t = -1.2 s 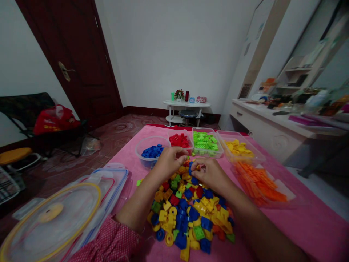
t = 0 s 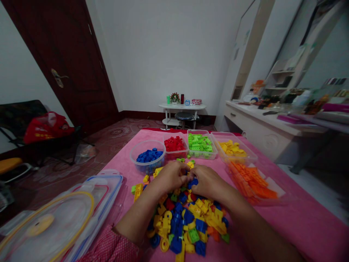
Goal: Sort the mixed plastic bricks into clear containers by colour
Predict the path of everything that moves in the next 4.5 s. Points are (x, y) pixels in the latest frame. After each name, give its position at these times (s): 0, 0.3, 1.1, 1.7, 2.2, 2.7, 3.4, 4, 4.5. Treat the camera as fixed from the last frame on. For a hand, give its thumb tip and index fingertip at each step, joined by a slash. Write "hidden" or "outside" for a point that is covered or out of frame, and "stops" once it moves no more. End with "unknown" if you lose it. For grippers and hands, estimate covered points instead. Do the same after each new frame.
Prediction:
pile of mixed plastic bricks: (185, 215) (185, 215) (185, 215) (184, 197) (172, 210) (180, 201) (191, 209) stops
bunch of blue bricks: (193, 183) (193, 171) (170, 153) hidden hidden hidden hidden hidden hidden
left hand: (190, 178)/(192, 173) (188, 153)/(197, 162) (171, 143)/(174, 144) (155, 138)/(156, 134) (157, 139)/(159, 139) (165, 144)/(168, 146) (176, 159)/(178, 160) (183, 183)/(182, 177) (181, 190)/(185, 185)
right hand: (196, 185)/(193, 182) (197, 173)/(192, 170) (192, 159)/(187, 157) (135, 261)/(135, 233) (156, 192)/(156, 190) (143, 200)/(141, 194) (191, 158)/(194, 157) (191, 170)/(185, 161) (194, 170)/(187, 163)

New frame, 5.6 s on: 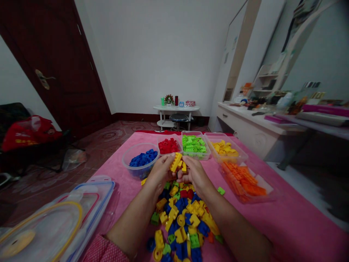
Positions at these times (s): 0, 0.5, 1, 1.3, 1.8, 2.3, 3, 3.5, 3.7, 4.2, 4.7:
pile of mixed plastic bricks: (184, 218) (184, 218) (184, 218) (184, 218) (184, 218) (184, 218) (184, 218) (184, 218) (183, 210) (182, 210) (185, 207)
bunch of yellow bricks: (178, 163) (193, 151) hidden hidden hidden hidden hidden hidden hidden hidden hidden
small green brick: hidden hidden hidden hidden (188, 174) (187, 158) (185, 165) hidden hidden hidden hidden
left hand: (178, 154)/(180, 157) (175, 151)/(179, 156) (179, 158)/(180, 157) (177, 162)/(178, 162) (179, 166)/(182, 166) (181, 157)/(185, 159) (184, 159)/(182, 157) (168, 151)/(167, 148) (158, 147)/(158, 144) (157, 147)/(157, 144) (155, 146)/(155, 143)
right hand: (182, 157)/(178, 160) (200, 147)/(197, 148) (220, 132)/(217, 134) (196, 160)/(193, 157) (189, 175)/(187, 170) (187, 162)/(186, 159) (189, 162)/(192, 166) (184, 159)/(181, 158) (173, 165)/(167, 165) (177, 161)/(182, 169) (185, 161)/(182, 163)

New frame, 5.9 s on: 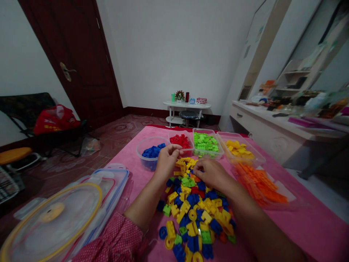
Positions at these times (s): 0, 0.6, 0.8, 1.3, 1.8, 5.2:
bunch of yellow bricks: (184, 167) (191, 165) (192, 166) (192, 157) (190, 156) hidden
left hand: (180, 151)/(182, 149) (178, 167)/(185, 163) (179, 167)/(185, 163) (191, 153)/(190, 153) (188, 148)/(184, 151) (193, 156)/(191, 158)
right hand: (198, 171)/(196, 175) (196, 170)/(191, 159) (196, 170)/(192, 161) (193, 160)/(190, 151) (189, 164)/(187, 160) (216, 158)/(213, 152)

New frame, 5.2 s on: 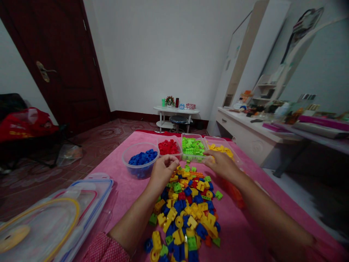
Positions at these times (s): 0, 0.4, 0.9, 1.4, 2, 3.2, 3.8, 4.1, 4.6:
bunch of green bricks: hidden hidden hidden hidden hidden (189, 165) (182, 174) (182, 172) (193, 163)
left hand: (179, 162)/(178, 164) (174, 158)/(173, 159) (174, 161)/(174, 163) (172, 176)/(177, 170) (170, 180)/(176, 178) (177, 169)/(178, 169) (176, 158)/(184, 163) (175, 156)/(183, 162) (172, 155)/(175, 156)
right hand: (201, 163)/(199, 156) (170, 249)/(156, 242) (181, 189)/(177, 189) (207, 168)/(201, 165) (211, 181)/(204, 174) (188, 168)/(187, 165) (183, 176)/(177, 171) (183, 171)/(179, 169) (189, 162)/(186, 161)

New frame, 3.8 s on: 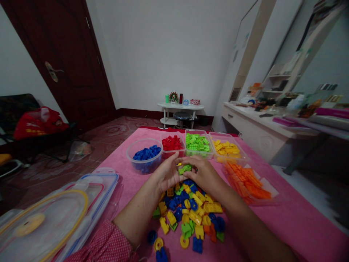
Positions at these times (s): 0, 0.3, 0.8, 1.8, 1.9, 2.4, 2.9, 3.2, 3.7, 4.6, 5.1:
pile of mixed plastic bricks: (189, 205) (189, 205) (189, 205) (189, 205) (189, 205) (186, 194) (188, 192) (187, 193) (188, 195) (192, 203) (192, 203)
bunch of green bricks: (185, 170) (186, 168) (196, 159) (193, 139) hidden hidden hidden hidden hidden hidden hidden
left hand: (179, 153)/(188, 159) (178, 152)/(186, 157) (175, 150)/(178, 151) (172, 151)/(174, 149) (171, 150)/(173, 148) (156, 143)/(156, 138) (161, 145)/(162, 143) (164, 146)/(166, 144) (168, 151)/(171, 149) (183, 172)/(187, 166) (175, 157)/(177, 157)
right hand: (187, 171)/(180, 166) (187, 167)/(182, 165) (193, 158)/(190, 156) (195, 140)/(191, 134) (193, 141)/(187, 135) (149, 244)/(144, 209) (172, 189)/(170, 180) (162, 191)/(160, 181) (171, 180)/(168, 182) (201, 167)/(195, 161) (199, 156)/(195, 154)

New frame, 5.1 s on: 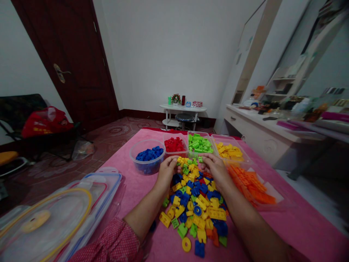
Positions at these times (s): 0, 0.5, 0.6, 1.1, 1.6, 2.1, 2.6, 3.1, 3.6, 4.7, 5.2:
bunch of green bricks: hidden (188, 169) (188, 169) (188, 171) (189, 166) (190, 166) (193, 168) (196, 170) (201, 145) hidden hidden
left hand: (178, 158)/(180, 158) (178, 158)/(178, 166) (179, 160)/(180, 165) (181, 168)/(184, 164) (186, 163)/(184, 161) (185, 165)/(184, 163) (186, 165)/(187, 163) (182, 162)/(185, 161) (180, 163)/(183, 163) (200, 198)/(202, 183) (191, 166)/(190, 161)
right hand: (202, 158)/(198, 156) (190, 171)/(186, 166) (190, 172)/(186, 165) (192, 172)/(188, 170) (189, 167)/(187, 162) (190, 169)/(183, 160) (191, 164)/(187, 159) (188, 164)/(188, 160) (203, 134)/(200, 136) unknown

